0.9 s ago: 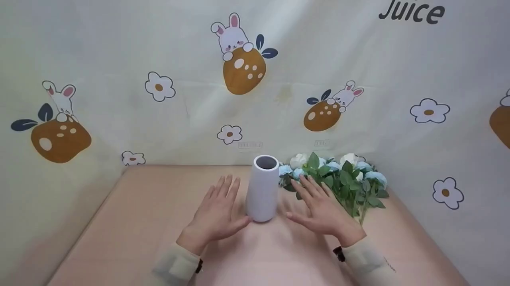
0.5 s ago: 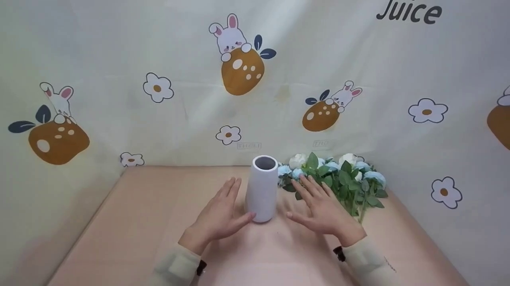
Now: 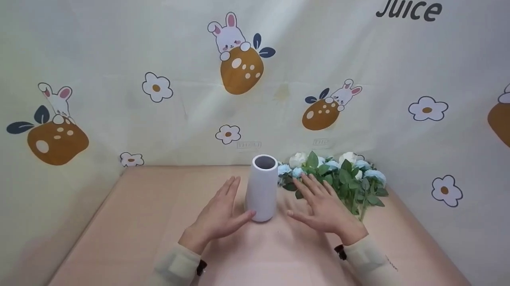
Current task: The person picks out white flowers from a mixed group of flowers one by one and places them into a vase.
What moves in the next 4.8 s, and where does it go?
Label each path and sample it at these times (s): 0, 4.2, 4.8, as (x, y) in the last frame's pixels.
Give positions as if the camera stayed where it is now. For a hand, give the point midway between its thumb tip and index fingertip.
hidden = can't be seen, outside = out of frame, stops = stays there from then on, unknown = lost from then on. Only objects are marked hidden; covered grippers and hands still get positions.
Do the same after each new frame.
left hand: (243, 196) (258, 184) (258, 183)

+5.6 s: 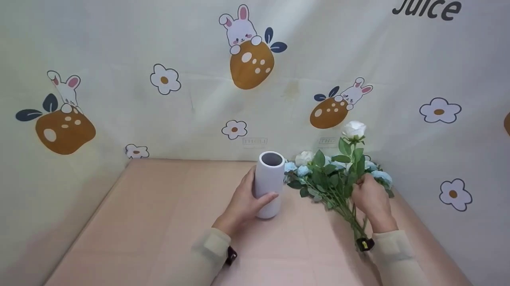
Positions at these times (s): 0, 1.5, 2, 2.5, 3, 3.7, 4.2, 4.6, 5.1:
small white rose: (354, 154) (355, 141) (352, 136) (331, 132) (321, 124) (342, 131) (326, 142) (309, 135) (280, 130)
right hand: (354, 186) (350, 171) (345, 166) (326, 161) (310, 153) (313, 149) (298, 156) (287, 156) (275, 161)

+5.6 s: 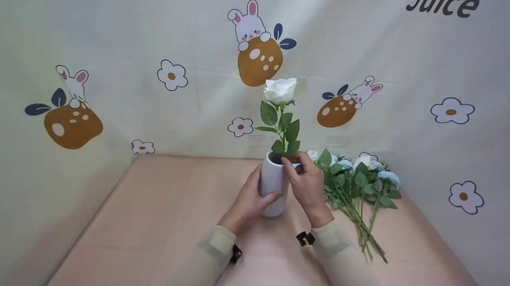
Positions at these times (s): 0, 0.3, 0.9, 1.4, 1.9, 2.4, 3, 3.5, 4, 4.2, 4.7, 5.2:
small white rose: (282, 129) (282, 129) (267, 143) stops
large white rose: (363, 175) (363, 175) (363, 175) (363, 175) (363, 175) (363, 175) (363, 175) (365, 176) (367, 177) (367, 176) (367, 171) (364, 159)
right hand: (281, 160) (280, 161) (283, 160) (289, 159) (301, 163) (330, 165) (363, 182) unknown

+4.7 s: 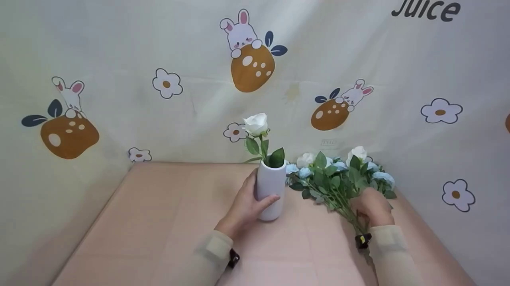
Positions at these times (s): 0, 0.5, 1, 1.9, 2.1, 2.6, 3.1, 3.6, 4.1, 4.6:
large white rose: (357, 172) (354, 160) (353, 153) (350, 149) (349, 147) (348, 144) (346, 142) (345, 142) (344, 140) (344, 135)
right hand: (355, 210) (354, 193) (355, 183) (349, 176) (347, 175) (345, 172) (342, 170) (341, 170) (340, 168) (338, 165)

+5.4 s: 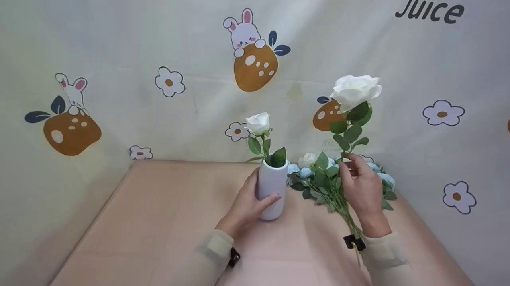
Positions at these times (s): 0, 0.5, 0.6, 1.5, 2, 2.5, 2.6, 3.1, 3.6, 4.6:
large white rose: (349, 132) (351, 131) (351, 130) (342, 118) (340, 113) (349, 130) (345, 132) (321, 129) (306, 131) (295, 127)
right hand: (339, 160) (338, 159) (338, 159) (323, 148) (315, 145) (311, 146) (308, 147) (291, 151) (283, 155) (280, 158)

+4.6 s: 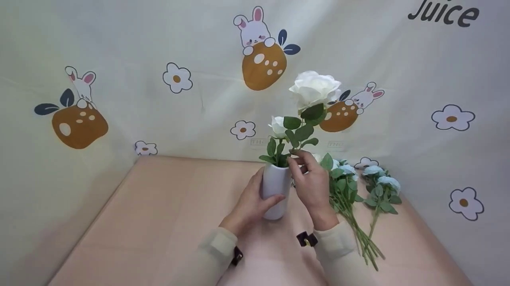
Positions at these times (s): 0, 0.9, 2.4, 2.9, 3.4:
large white rose: (303, 127) (299, 124) (295, 142) stops
right hand: (286, 158) (285, 160) (293, 156) (299, 154) (315, 153)

